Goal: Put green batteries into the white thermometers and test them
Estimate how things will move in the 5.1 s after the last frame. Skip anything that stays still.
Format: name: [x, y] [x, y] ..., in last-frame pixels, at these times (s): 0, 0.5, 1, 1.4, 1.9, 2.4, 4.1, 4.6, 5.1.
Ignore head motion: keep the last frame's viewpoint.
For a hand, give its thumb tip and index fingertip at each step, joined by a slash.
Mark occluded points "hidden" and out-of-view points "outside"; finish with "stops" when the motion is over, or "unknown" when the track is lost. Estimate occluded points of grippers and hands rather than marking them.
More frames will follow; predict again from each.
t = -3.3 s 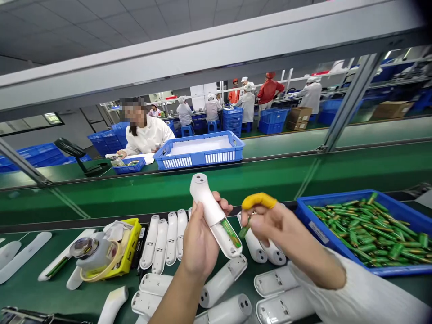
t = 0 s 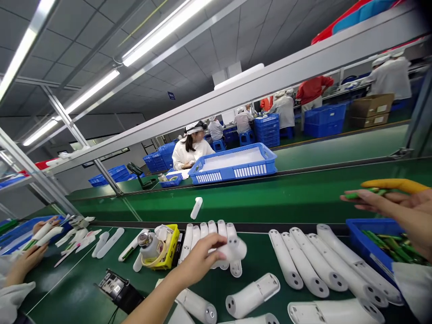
white thermometer: [231, 248] [234, 231] [234, 227] [231, 222] [245, 231] [237, 227] [219, 203] [158, 205] [158, 205]
white thermometer: [197, 306] [197, 306] [197, 306] [197, 306] [197, 306] [197, 306] [197, 306] [204, 295] [214, 224]
green battery: hidden [263, 229] [247, 243] [245, 235] [262, 251] hidden hidden hidden hidden
green battery: hidden [287, 234] [262, 242] [270, 227] [264, 230] [255, 238] hidden hidden hidden
left hand: [227, 254]/[232, 245] [233, 210]/[228, 196] [220, 208]/[223, 199] [219, 207]/[220, 200] [238, 214]/[242, 212] [222, 214]/[226, 209] [224, 223]/[223, 221] [206, 298]/[211, 292] [215, 202]/[215, 188]

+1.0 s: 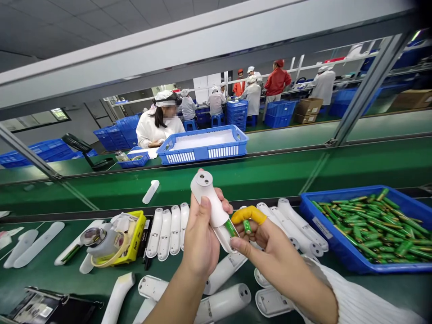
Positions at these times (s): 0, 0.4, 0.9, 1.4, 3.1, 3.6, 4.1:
white thermometer: [215, 212] [212, 206] [231, 215] [220, 211] [194, 185] [110, 191] [110, 191]
white thermometer: [154, 288] [154, 288] [154, 288] [154, 288] [154, 288] [174, 278] [192, 211]
green battery: [231, 229] [231, 220] [254, 239] hidden hidden hidden hidden
green battery: [247, 226] [259, 210] [253, 214] [243, 223] hidden hidden hidden
left hand: [203, 192]/[206, 180] [200, 190]/[201, 181] [225, 198]/[229, 195] [202, 197]/[208, 191] [199, 205]/[198, 203] [179, 287]/[185, 278] [200, 186]/[198, 165]
right hand: [229, 236]/[227, 223] [256, 207]/[254, 225] [247, 217]/[244, 205] [240, 235]/[232, 211] [320, 211]/[324, 206] [320, 205]/[329, 206] [331, 180]/[337, 184]

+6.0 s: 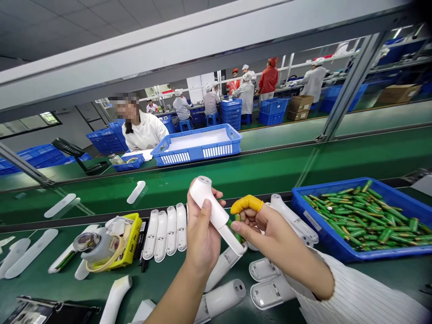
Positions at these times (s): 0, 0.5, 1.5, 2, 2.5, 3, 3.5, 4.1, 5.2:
white thermometer: [217, 214] [221, 198] [204, 183] [141, 193] stops
white thermometer: [223, 266] [223, 266] [223, 266] [228, 264] [232, 262] [205, 214] [182, 218] [200, 216] [220, 207]
green battery: hidden hidden hidden hidden hidden [256, 208] [215, 243] [225, 228] hidden
green battery: hidden hidden hidden hidden hidden [281, 201] [233, 241] [239, 227] hidden
left hand: [206, 195]/[201, 183] [212, 195]/[211, 176] [205, 176]/[204, 177] [211, 202]/[209, 196] [221, 264]/[222, 235] [176, 180]/[185, 168] [177, 190]/[191, 184] [185, 194]/[197, 190] [201, 210]/[216, 196]
right hand: [231, 220]/[230, 216] [237, 212]/[229, 200] unknown

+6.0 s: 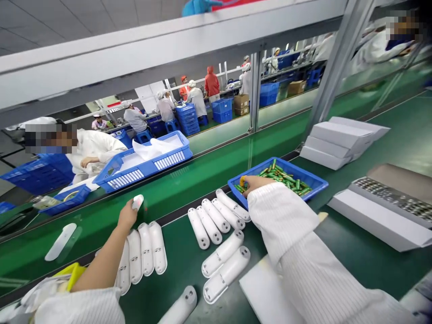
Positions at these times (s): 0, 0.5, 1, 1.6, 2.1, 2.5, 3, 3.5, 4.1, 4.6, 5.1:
white thermometer: [136, 204] [110, 222] [110, 222] [110, 222] [110, 222] [110, 222] [110, 222] [110, 222] [110, 222] [110, 222] hidden
white thermometer: [180, 307] [176, 311] [143, 257] [110, 243] [113, 242] [118, 241] [120, 244] [106, 240] [85, 254] [142, 229] [152, 199]
green battery: hidden hidden hidden [134, 256] [140, 249] [147, 245] hidden hidden hidden hidden hidden
green battery: hidden hidden hidden hidden hidden [160, 221] [158, 230] hidden hidden hidden hidden
left hand: [143, 201]/[140, 199] [179, 323]/[181, 294] [155, 230]/[155, 210] [93, 227]/[96, 206] [101, 225]/[111, 212] [111, 224]/[114, 212] [120, 226]/[120, 214] [100, 231]/[109, 216] [94, 253]/[125, 221] [144, 209]/[156, 209] [157, 204]/[156, 195]
right hand: [241, 176]/[244, 185] [240, 191]/[244, 192] [235, 177]/[237, 181] [136, 272]/[145, 283] [145, 238]/[147, 234] [154, 227]/[153, 217] [148, 241]/[153, 229] [151, 239]/[139, 228] [134, 246]/[137, 257] [239, 173]/[241, 178] unknown

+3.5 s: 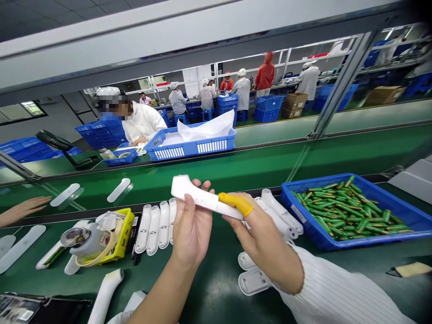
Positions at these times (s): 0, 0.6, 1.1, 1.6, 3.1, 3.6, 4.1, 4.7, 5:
white thermometer: [206, 199] [205, 204] [197, 201] [192, 177] [109, 190] stops
white thermometer: [255, 282] [255, 282] [255, 282] [255, 282] [198, 200] [198, 202] [208, 199] [218, 202] [219, 200]
green battery: hidden hidden hidden hidden hidden [259, 193] [229, 219] [242, 211] hidden
green battery: hidden hidden hidden hidden hidden [295, 207] [252, 218] [259, 213] [241, 210]
left hand: [187, 189]/[189, 178] [196, 206]/[206, 188] [204, 184]/[210, 188] [200, 183]/[199, 175] [198, 185]/[199, 176] [190, 185]/[199, 184] [205, 194]/[190, 167] [221, 198]/[198, 172] [217, 193]/[197, 176]
right hand: [227, 213]/[217, 199] [220, 214]/[213, 224] [310, 178]/[309, 185] unknown

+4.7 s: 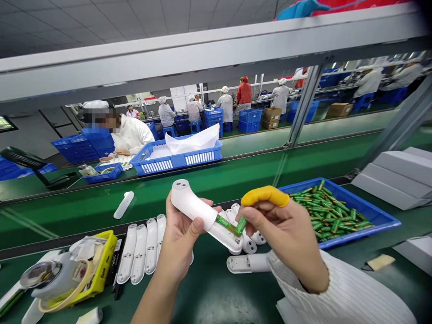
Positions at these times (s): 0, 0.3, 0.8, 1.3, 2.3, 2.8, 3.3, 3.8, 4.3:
white thermometer: [205, 216] [207, 215] [203, 221] [210, 232] [203, 224] [185, 198] [173, 198] stops
white thermometer: [248, 263] [248, 263] [248, 263] [248, 263] [248, 263] [248, 263] [248, 263] [267, 259] [187, 219]
green battery: [241, 225] [226, 223] hidden hidden hidden hidden hidden hidden hidden
left hand: [206, 212]/[184, 187] [202, 208]/[184, 191] [190, 212]/[194, 201] [190, 229]/[201, 208] [203, 211]/[197, 191] [196, 204]/[196, 193] [241, 223]/[242, 220] [260, 265]/[263, 253] [184, 199]/[187, 190]
right hand: [240, 208]/[241, 207] [216, 235]/[212, 216] [214, 227]/[208, 224] [209, 231]/[204, 241] [246, 188]/[246, 203] [291, 204]/[287, 200] [289, 186]/[297, 191] [290, 171]/[285, 171] [232, 207]/[224, 209]

